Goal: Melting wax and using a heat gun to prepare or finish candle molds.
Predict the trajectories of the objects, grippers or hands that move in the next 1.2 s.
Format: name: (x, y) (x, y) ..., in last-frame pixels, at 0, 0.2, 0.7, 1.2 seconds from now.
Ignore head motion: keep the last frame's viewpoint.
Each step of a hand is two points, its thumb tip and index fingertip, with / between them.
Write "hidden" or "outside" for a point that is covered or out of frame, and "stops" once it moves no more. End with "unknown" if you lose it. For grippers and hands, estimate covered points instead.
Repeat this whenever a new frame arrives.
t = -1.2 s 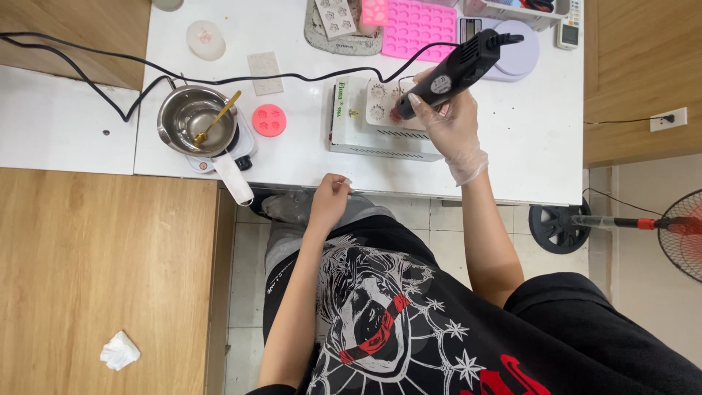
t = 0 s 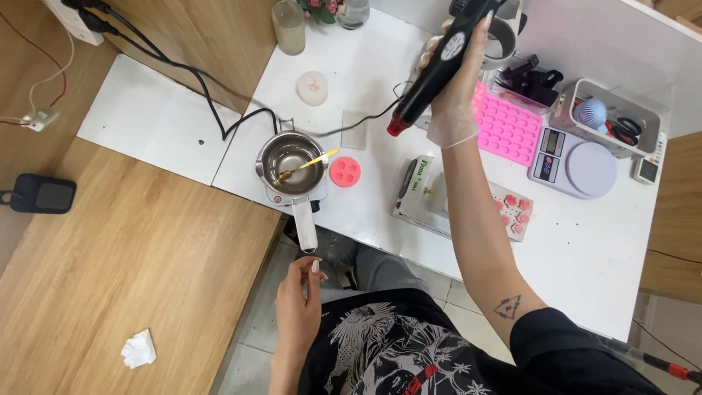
black heat gun with red nozzle: (443, 61) (437, 41) (391, 82) (392, 109)
right hand: (492, 21)/(450, 31) outside (366, 60)/(384, 56) (387, 69)/(379, 91)

